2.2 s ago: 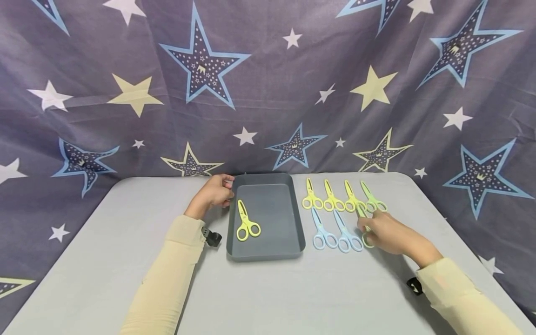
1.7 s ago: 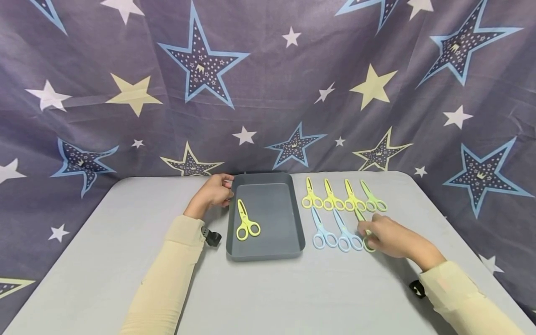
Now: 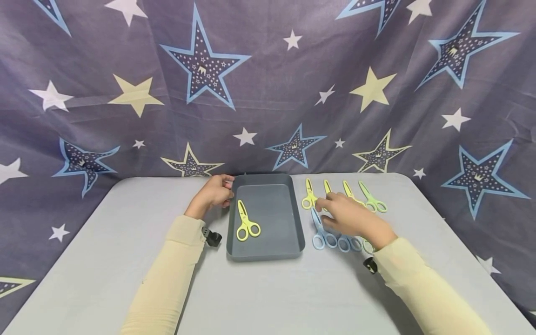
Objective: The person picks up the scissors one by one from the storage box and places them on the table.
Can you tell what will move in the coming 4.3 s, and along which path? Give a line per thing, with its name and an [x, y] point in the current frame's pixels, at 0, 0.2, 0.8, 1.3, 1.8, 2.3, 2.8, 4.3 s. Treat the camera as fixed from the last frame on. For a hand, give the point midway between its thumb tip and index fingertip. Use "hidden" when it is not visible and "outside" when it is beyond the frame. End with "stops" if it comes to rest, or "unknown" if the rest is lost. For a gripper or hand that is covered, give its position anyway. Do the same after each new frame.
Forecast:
right hand: [313, 214] [297, 211] [264, 217] [249, 221] [237, 221] [233, 228] [235, 232] [240, 227]

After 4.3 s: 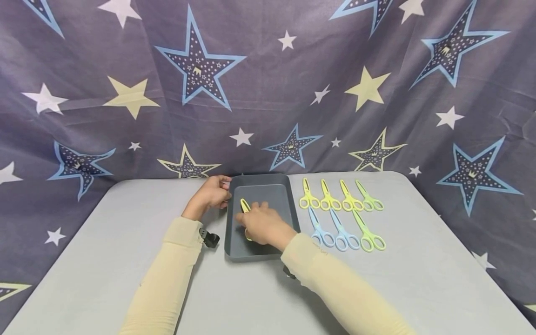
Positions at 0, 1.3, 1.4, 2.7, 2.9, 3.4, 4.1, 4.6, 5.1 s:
yellow scissors: [250, 220] [290, 204] [297, 203] [360, 207] [368, 208] [380, 218] [388, 229] stops
right hand: [238, 227] [281, 214] [287, 214] [344, 215] [352, 217] [367, 227] [375, 235] stops

